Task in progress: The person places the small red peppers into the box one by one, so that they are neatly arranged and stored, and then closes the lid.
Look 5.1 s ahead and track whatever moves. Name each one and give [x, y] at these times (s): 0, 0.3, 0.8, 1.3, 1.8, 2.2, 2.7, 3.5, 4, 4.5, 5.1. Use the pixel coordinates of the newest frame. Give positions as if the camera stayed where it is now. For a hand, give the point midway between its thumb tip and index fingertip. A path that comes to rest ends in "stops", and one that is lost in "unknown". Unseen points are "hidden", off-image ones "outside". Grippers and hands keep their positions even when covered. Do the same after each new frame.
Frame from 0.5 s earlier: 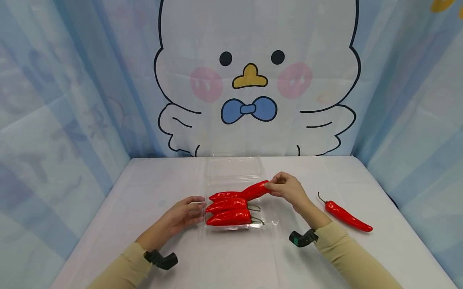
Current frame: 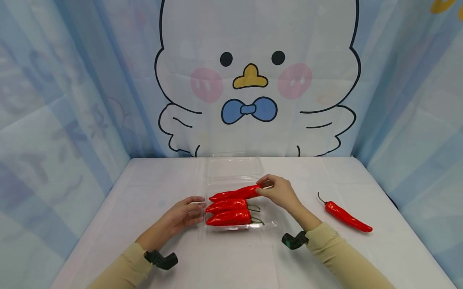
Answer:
red chili pepper: [245, 193] [237, 193] [230, 193] stops
red chili pepper: [347, 218] [347, 218] [347, 218] [347, 218] [347, 218] [347, 218] [347, 218] [347, 218] [339, 212] [343, 225] [326, 221]
right hand: [259, 187] [252, 188] [248, 190] [244, 191] [250, 188] [259, 186] [280, 185] [324, 200] [330, 203] [329, 204] [321, 196]

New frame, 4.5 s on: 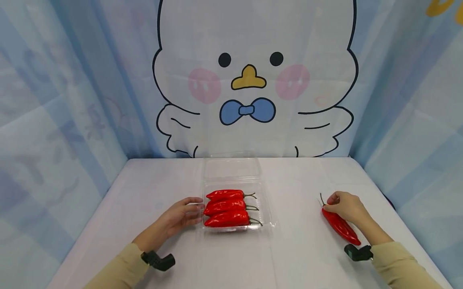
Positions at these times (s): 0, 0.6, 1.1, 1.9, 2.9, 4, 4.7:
red chili pepper: [341, 226] [323, 222] [307, 208] [274, 186] [257, 182] [235, 186] [224, 188]
right hand: [327, 205] [319, 197] [308, 182] [292, 176] [277, 177] [255, 180] [244, 184]

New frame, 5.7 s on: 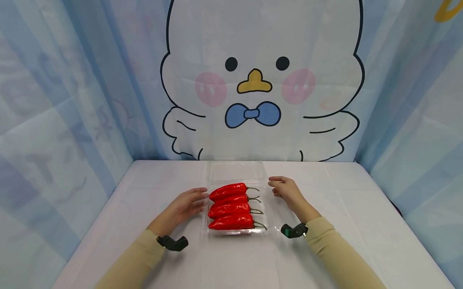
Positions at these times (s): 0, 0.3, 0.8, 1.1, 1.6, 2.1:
clear plastic box lid: [237, 170] [237, 170] [236, 160] [237, 157] [238, 195] [239, 204]
right hand: [270, 181] [268, 182] [268, 180] [269, 181] [272, 186] [275, 210]

